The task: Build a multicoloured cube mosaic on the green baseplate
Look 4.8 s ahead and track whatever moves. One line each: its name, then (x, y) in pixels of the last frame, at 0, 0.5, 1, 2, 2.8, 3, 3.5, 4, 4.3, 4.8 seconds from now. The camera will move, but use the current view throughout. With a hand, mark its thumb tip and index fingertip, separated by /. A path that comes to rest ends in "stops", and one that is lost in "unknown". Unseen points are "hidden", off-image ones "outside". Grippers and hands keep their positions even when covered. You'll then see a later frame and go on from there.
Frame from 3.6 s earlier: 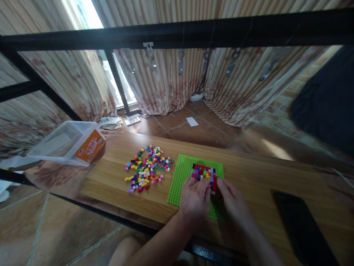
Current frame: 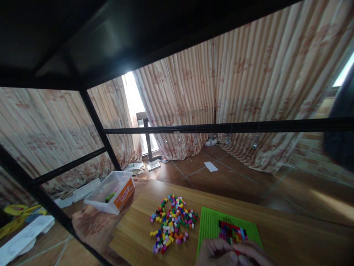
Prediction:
small red cube: hidden (231, 244) (237, 255) (238, 250) hidden hidden hidden hidden hidden hidden

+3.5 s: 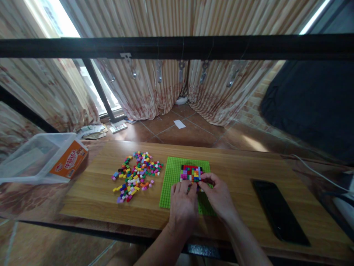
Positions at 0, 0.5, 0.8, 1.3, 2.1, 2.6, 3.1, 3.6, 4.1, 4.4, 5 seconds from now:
small yellow cube: hidden hidden hidden hidden hidden (167, 182) (181, 187) (205, 173) hidden hidden hidden
left hand: (195, 193)/(197, 185) (196, 194)/(198, 185) (198, 195)/(198, 188) (140, 188)/(146, 187) (136, 186)/(141, 186) (168, 186)/(170, 180) (183, 189)/(183, 186) (177, 183)/(183, 180) (189, 197)/(197, 188) (191, 204)/(201, 187) (193, 206)/(202, 188)
right hand: (200, 180)/(199, 178) (198, 180)/(201, 179) (198, 181)/(202, 179) (198, 181)/(202, 180) (197, 180)/(200, 179) (186, 183)/(184, 178) (182, 189)/(179, 190) (205, 174)/(201, 171) (196, 181)/(194, 181) stops

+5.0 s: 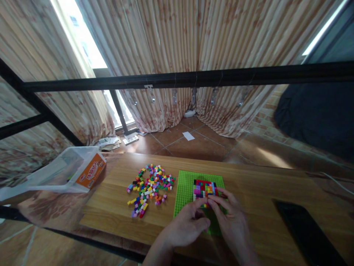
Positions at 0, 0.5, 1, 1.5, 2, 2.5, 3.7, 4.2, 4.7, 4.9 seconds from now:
small yellow cube: hidden hidden hidden hidden hidden (207, 204) (218, 203) (217, 202) (217, 204) (217, 204)
left hand: (209, 226)/(217, 206) (207, 220)/(211, 203) (212, 233)/(215, 205) (215, 235)/(214, 201) (211, 212)/(209, 200) (213, 207)/(210, 193) (214, 217)/(218, 205) (217, 221)/(218, 204) (217, 222)/(217, 202) (218, 224)/(217, 203)
right hand: (211, 200)/(208, 198) (209, 201)/(206, 199) (212, 198)/(209, 195) (213, 195)/(212, 189) (224, 193)/(219, 190) (209, 207)/(203, 204) (220, 203)/(215, 197) (219, 202)/(215, 199) (218, 197)/(216, 196) (217, 197)/(216, 197)

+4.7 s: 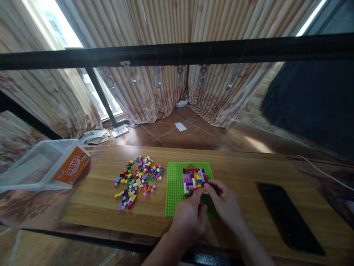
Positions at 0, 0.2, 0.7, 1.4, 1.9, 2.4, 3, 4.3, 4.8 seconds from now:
small pink cube: hidden hidden hidden hidden (171, 186) (200, 190) hidden hidden hidden
left hand: (205, 208)/(205, 189) (205, 210)/(205, 190) (205, 210)/(205, 192) (153, 188)/(154, 190) (168, 188)/(172, 189) (199, 192)/(200, 194) (200, 190)/(202, 192) (199, 190)/(202, 190) (199, 191)/(201, 188)

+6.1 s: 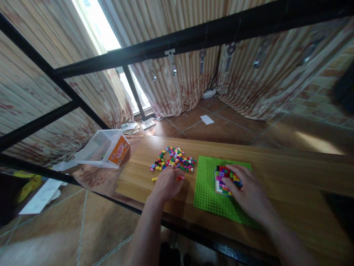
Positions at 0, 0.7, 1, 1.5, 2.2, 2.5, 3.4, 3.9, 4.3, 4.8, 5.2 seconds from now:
small purple cube: hidden (203, 181) (228, 189) (236, 194) hidden hidden hidden hidden (237, 195) stops
small orange cube: hidden hidden hidden (179, 178) (179, 178) (179, 178) (179, 177) (182, 174) (222, 184) hidden hidden
left hand: (180, 179)/(184, 181) (201, 181)/(204, 185) (225, 189)/(228, 191) (234, 192)/(234, 194) (235, 193)/(233, 194) (235, 194)/(233, 196) (179, 180)/(181, 180) (183, 175)/(185, 178) (220, 185)/(226, 185) (230, 181)/(235, 183) (229, 179)/(234, 180)
right hand: (225, 177)/(224, 167) (243, 170)/(234, 166) (249, 169)/(239, 167) (248, 173)/(241, 169) (236, 186)/(241, 172) (235, 185)/(241, 171) (227, 185)/(232, 172) (229, 183)/(231, 170) (242, 176)/(236, 169) (243, 176)/(237, 169) (244, 177)/(238, 171)

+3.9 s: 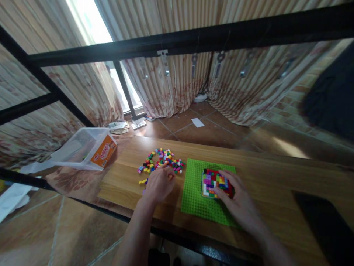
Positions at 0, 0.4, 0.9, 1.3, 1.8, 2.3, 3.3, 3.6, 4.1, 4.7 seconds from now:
small orange cube: (171, 177) (209, 186) hidden hidden hidden hidden hidden hidden hidden hidden
left hand: (172, 178)/(174, 181) (208, 187)/(213, 188) (217, 184)/(221, 186) (216, 182)/(220, 183) (214, 182)/(218, 171) (214, 182)/(219, 171) (212, 184)/(216, 171) (169, 180)/(171, 181) (164, 184)/(167, 184) (205, 186)/(212, 180)
right hand: (216, 186)/(218, 173) (227, 178)/(222, 171) (229, 179)/(223, 172) (230, 180)/(224, 174) (222, 177)/(226, 169) (221, 177)/(224, 169) (225, 182)/(226, 176) (224, 181)/(225, 175) (222, 179)/(223, 173) (222, 177)/(221, 170)

